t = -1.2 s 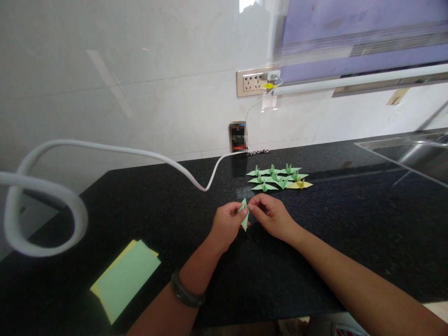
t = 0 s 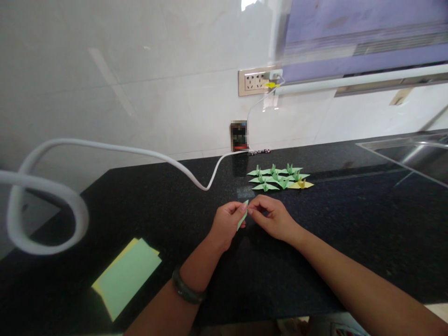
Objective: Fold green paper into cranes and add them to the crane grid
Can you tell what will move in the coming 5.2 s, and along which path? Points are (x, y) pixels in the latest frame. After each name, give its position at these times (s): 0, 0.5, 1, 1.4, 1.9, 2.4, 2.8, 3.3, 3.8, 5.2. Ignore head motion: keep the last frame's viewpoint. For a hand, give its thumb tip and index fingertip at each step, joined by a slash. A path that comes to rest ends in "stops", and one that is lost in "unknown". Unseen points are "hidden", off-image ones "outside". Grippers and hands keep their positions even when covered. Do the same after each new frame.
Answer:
green paper crane: (243, 215) (242, 208) (244, 211) (243, 209) (242, 210) (242, 206) (242, 206) (243, 206) (244, 208) (246, 204)
left hand: (247, 205)/(249, 212) (245, 206)/(247, 214) (243, 204)/(250, 207) (247, 207)/(249, 208) (245, 204)/(248, 207) (246, 207)/(248, 207) (246, 208)/(249, 208) (246, 208)/(249, 207) (247, 209)/(250, 211) (250, 210)/(246, 202)
right hand: (252, 212)/(250, 214) (252, 213)/(250, 215) (256, 203)/(252, 207) (253, 205)/(250, 206) (255, 206)/(254, 207) (252, 206)/(251, 210) (251, 207)/(250, 211) (253, 205)/(252, 209) (252, 207)/(252, 210) (253, 203)/(254, 209)

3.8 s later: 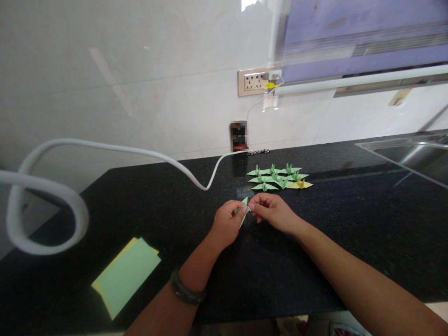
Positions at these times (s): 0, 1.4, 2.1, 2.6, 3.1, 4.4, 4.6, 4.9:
green paper crane: (244, 208) (245, 203) (249, 204) (247, 211) (249, 203) stops
left hand: (246, 209)/(249, 211) (249, 210)/(245, 202) (250, 209)/(245, 201) (240, 201)/(241, 215) (243, 209)/(246, 215) (246, 209)/(253, 216) (247, 208)/(254, 216) (243, 206)/(247, 215)
right hand: (251, 206)/(251, 209) (253, 203)/(253, 209) (253, 199)/(256, 206) (248, 216)/(251, 224) (254, 204)/(253, 213) (255, 204)/(259, 211) stops

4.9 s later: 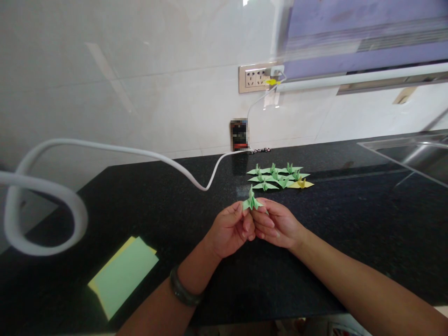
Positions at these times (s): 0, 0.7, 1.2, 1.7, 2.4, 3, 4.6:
green paper crane: (251, 202) (254, 204) (256, 202) (251, 206) (233, 187) (242, 189) (237, 171)
left hand: (243, 206)/(246, 216) (245, 208)/(249, 218) (240, 206)/(242, 223) (240, 203)/(246, 218) (227, 193)/(234, 198) (230, 193)/(230, 195) (230, 173)/(228, 173)
right hand: (257, 204)/(263, 212) (258, 203)/(267, 215) (263, 199)/(273, 210) (255, 203)/(261, 214) (263, 191)/(266, 202) (249, 203)/(253, 214) (241, 212)/(246, 226)

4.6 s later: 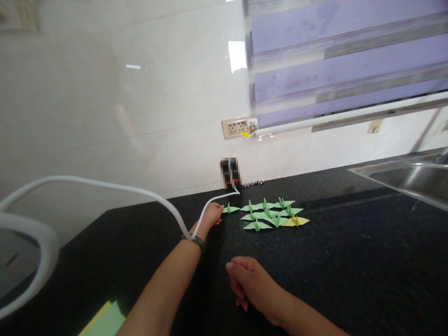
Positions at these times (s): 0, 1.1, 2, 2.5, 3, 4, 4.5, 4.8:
green paper sheet: (106, 324) outside outside outside outside outside (88, 334) outside
left hand: (225, 210)/(223, 209) (118, 326)/(100, 310) (103, 311)/(91, 316) (121, 322)/(104, 319) (107, 303)/(86, 315) (128, 319)/(116, 319) (111, 306)/(119, 296) (116, 306)/(109, 313)
right hand: (228, 264)/(234, 284) (231, 257)/(239, 273) (231, 257)/(240, 270) (231, 258)/(240, 272) (231, 260)/(241, 275) stops

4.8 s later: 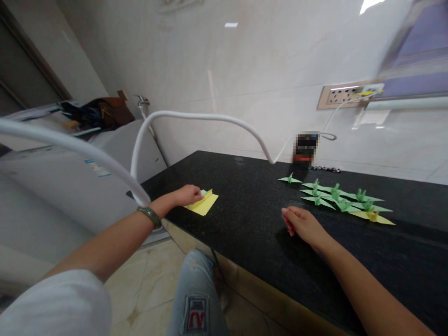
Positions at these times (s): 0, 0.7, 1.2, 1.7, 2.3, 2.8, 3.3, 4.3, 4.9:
green paper sheet: (202, 194) (205, 202) (208, 203) (208, 202) (207, 197) stops
left hand: (204, 197)/(199, 199) (206, 206)/(198, 207) (214, 205)/(206, 201) (213, 206)/(207, 203) (207, 203)/(201, 207) unknown
right hand: (283, 210)/(287, 224) (283, 211)/(287, 224) (283, 211)/(287, 225) (283, 211)/(287, 224) (283, 211)/(287, 225) (283, 212)/(287, 225) (283, 212)/(287, 225) (278, 211)/(282, 223) (216, 199)/(212, 199)

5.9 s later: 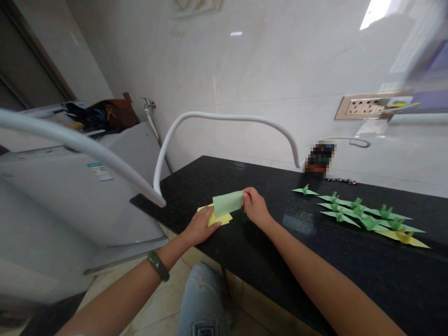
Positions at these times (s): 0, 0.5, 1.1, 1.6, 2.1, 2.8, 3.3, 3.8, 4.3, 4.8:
green paper sheet: (228, 203) (299, 221) (321, 211) (304, 214) (310, 225) stops
left hand: (220, 223)/(218, 207) (269, 202)/(291, 224) (300, 203)/(297, 201) (297, 203)/(305, 205) (305, 208)/(311, 211) (311, 217)/(304, 210) (309, 217)/(302, 211) (308, 216)/(304, 218) stops
right hand: (247, 195)/(242, 195) (335, 221)/(328, 216) (339, 221)/(337, 222) (327, 229)/(319, 226) (327, 227)/(328, 231) (332, 221)/(328, 226) (333, 220)/(331, 232) stops

